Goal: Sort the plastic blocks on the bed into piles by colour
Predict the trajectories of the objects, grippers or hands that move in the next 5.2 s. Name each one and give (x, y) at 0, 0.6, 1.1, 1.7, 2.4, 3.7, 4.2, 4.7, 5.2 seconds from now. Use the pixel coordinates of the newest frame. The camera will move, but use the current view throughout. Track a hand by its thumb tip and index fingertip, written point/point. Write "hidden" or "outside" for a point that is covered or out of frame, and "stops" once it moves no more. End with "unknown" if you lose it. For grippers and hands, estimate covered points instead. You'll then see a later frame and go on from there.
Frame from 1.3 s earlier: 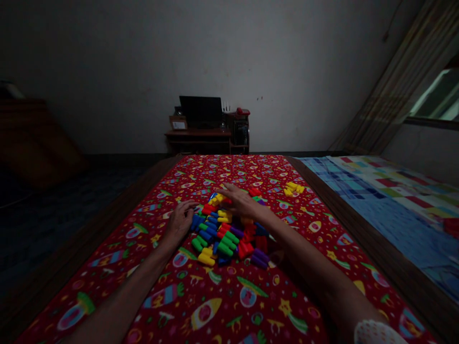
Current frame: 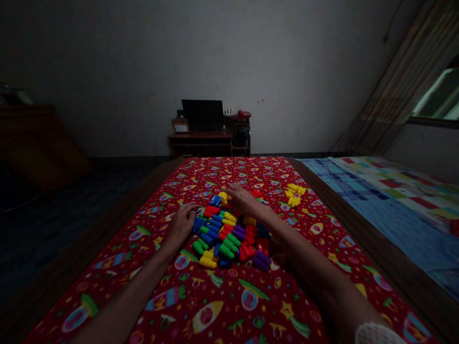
yellow plastic block: (224, 199) (271, 177) hidden hidden hidden hidden hidden hidden hidden
yellow plastic block: hidden (224, 196) (224, 196) (253, 183) (282, 182) hidden hidden hidden hidden
blue plastic block: (216, 201) (216, 201) (216, 201) (244, 186) (239, 197) stops
yellow plastic block: (250, 221) (250, 221) (250, 221) (250, 221) (250, 221) (281, 190) hidden hidden hidden
yellow plastic block: (229, 219) (229, 219) (229, 219) (229, 219) (229, 219) (229, 219) (229, 219) (256, 188) (289, 188)
right hand: (230, 201)/(223, 195) (271, 179)/(268, 174) (245, 187)/(239, 185) (253, 189)/(249, 183) (279, 184)/(277, 179) (282, 197)/(279, 187) (259, 198)/(254, 195) (254, 196)/(251, 183) (281, 188)/(280, 183)

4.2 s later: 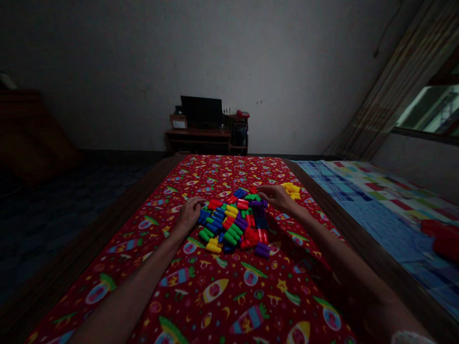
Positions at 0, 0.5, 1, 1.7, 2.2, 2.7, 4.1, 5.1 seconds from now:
yellow plastic block: (231, 211) (257, 185) (285, 186) hidden hidden hidden hidden hidden
yellow plastic block: (214, 246) (214, 246) (214, 246) (214, 246) (214, 246) (214, 246) (226, 222) hidden
yellow plastic block: (227, 221) (227, 221) (227, 221) (235, 205) (275, 190) hidden hidden hidden
right hand: (259, 194)/(254, 191) (254, 192)/(252, 180) (278, 186)/(277, 182) (232, 213)/(227, 207) (272, 192)/(266, 188) (218, 216)/(210, 209) (230, 224)/(226, 222) (276, 197)/(275, 187)

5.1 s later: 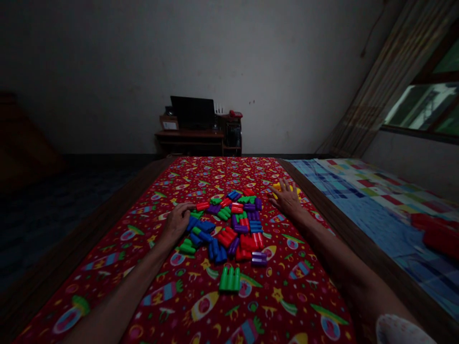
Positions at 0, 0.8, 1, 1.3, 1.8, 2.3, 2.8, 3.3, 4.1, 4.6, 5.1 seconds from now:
blue plastic block: (234, 196) (234, 196) (234, 196) (234, 196) (234, 196) (211, 198) hidden hidden hidden hidden hidden
pile of mixed plastic blocks: (226, 229) (226, 229) (226, 229) (226, 229) (226, 229) (220, 243) (212, 250) (213, 255) stops
red plastic block: hidden hidden hidden hidden hidden hidden hidden hidden (228, 200) (251, 193) (251, 193)
red plastic block: hidden hidden hidden hidden hidden hidden hidden (204, 220) (204, 220) (216, 201) (232, 191)
left hand: (187, 212)/(195, 210) (187, 211)/(193, 210) (187, 211)/(193, 210) (187, 212)/(194, 210) (188, 212)/(195, 210) (189, 205)/(196, 199) (184, 204)/(193, 198) (193, 210)/(202, 211) (198, 217)/(203, 214) stops
right hand: (270, 199)/(269, 188) (277, 191)/(278, 190) (281, 191)/(285, 181) (285, 196)/(296, 184) (269, 192)/(268, 183) (218, 203)/(211, 210) (193, 209)/(198, 219) (219, 220)/(223, 223) (228, 205)/(226, 202) (221, 205)/(220, 208) (193, 242)/(191, 238)

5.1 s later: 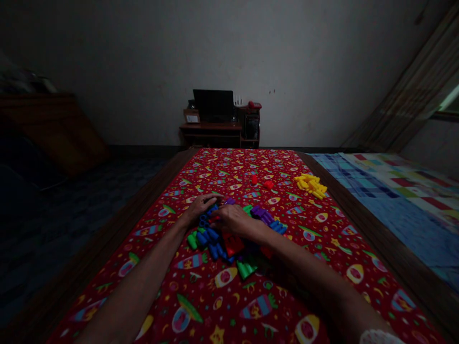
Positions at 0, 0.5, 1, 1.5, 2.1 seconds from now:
red plastic block: (214, 219) (256, 183) (265, 188) stops
red plastic block: (228, 228) (228, 228) (226, 230) (272, 191) (276, 191)
red plastic block: (234, 245) (234, 245) (234, 245) (234, 245) (223, 237)
right hand: (215, 223)/(214, 219) (257, 185)/(255, 184) (227, 236)/(227, 231) (272, 186)/(273, 188) (229, 241)/(226, 241)

